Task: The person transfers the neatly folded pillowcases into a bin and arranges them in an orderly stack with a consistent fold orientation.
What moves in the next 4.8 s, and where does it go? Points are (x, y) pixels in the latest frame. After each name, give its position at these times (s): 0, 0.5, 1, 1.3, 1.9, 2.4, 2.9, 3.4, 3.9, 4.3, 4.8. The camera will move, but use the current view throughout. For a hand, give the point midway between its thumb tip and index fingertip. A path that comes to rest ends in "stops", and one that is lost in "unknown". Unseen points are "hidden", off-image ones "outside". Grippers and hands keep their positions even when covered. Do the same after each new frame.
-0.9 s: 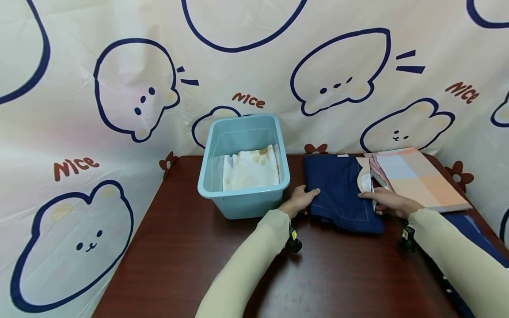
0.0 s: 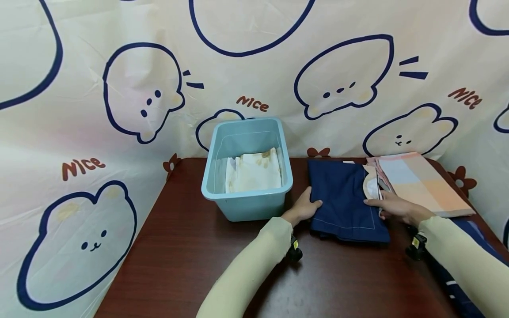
navy pillowcase with cream patch: (347, 200) (352, 198) (357, 197) (357, 195) (359, 193) (363, 191) (361, 187) (358, 184) (354, 179) (347, 177) (335, 176)
left hand: (312, 191) (319, 191) (324, 191) (324, 190) (326, 189) (328, 186) (326, 181) (322, 176) (317, 171) (311, 170) (300, 169)
right hand: (358, 201) (365, 199) (372, 198) (374, 197) (378, 194) (382, 185) (381, 181) (377, 175) (373, 171) (370, 172) (358, 167)

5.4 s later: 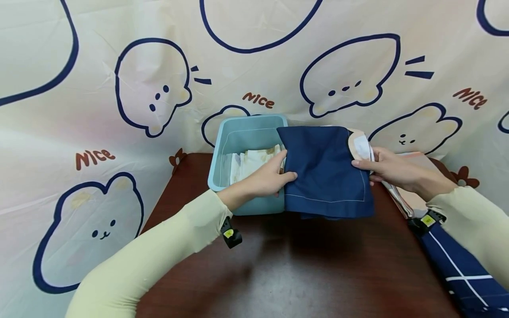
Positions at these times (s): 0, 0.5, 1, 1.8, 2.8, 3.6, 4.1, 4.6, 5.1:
navy pillowcase with cream patch: (327, 170) (317, 167) (306, 163) (291, 158) (274, 149) (259, 147) (251, 148) stops
left hand: (292, 160) (282, 156) (271, 153) (257, 148) (242, 141) (227, 138) (221, 140) stops
right hand: (346, 163) (338, 162) (327, 156) (313, 151) (293, 141) (278, 140) (270, 140) (263, 144) (260, 143)

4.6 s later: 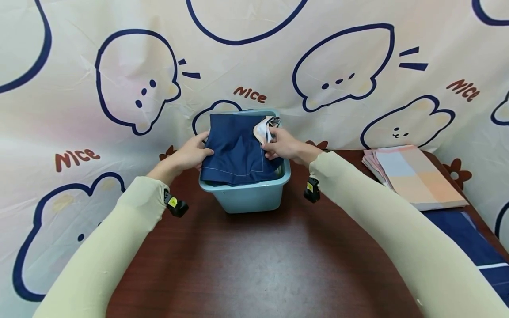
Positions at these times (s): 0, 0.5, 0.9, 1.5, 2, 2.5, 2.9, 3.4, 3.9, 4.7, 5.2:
navy pillowcase with cream patch: (240, 148) (241, 149) (243, 150) (252, 162) stops
left hand: (212, 140) (213, 140) (215, 142) (216, 146) (224, 151) (231, 157) (235, 161) (245, 164) (251, 168) (268, 178) (280, 187)
right hand: (255, 140) (252, 140) (251, 138) (257, 141) (263, 142) (268, 150) (273, 159) (281, 169) (292, 173) (314, 188) (326, 190)

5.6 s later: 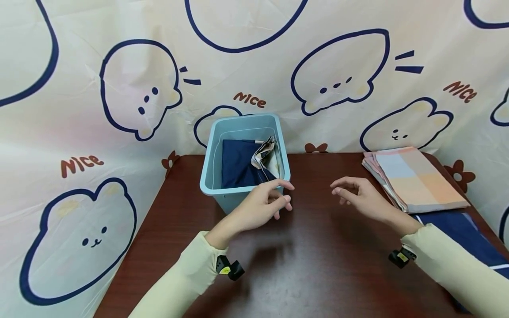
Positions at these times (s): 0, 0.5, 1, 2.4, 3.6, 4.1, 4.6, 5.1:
navy pillowcase with white stripes: (469, 241) (469, 241) (469, 241) (469, 241) (459, 256) (461, 258) (460, 259) (450, 260)
left hand: (288, 194) (299, 203) (308, 212) (312, 212) (310, 216) (310, 217) (309, 218) (306, 217)
right hand: (328, 189) (333, 188) (343, 189) (373, 200) (407, 224) (412, 224) (413, 227) (403, 229)

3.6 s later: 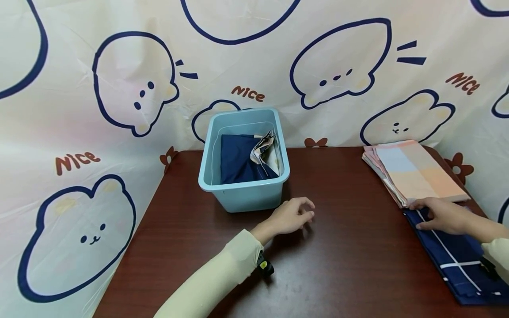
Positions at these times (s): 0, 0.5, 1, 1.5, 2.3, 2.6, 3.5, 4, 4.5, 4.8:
navy pillowcase with white stripes: (460, 252) (461, 253) (461, 254) (451, 256) (422, 256) (406, 253) (372, 230) stops
left hand: (309, 211) (310, 213) (308, 214) (305, 213) (305, 213) (306, 213) (311, 215) (316, 216) (318, 216) (324, 217)
right hand: (407, 218) (411, 219) (412, 221) (403, 224) (375, 220) (364, 217) (339, 198) (331, 196) (339, 190) (351, 187)

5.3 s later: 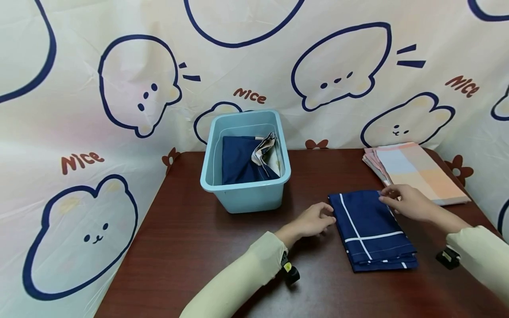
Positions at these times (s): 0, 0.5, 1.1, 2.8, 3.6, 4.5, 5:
navy pillowcase with white stripes: (371, 230) (371, 230) (370, 229) (361, 226) stops
right hand: (373, 196) (381, 210) (374, 219) (368, 214) stops

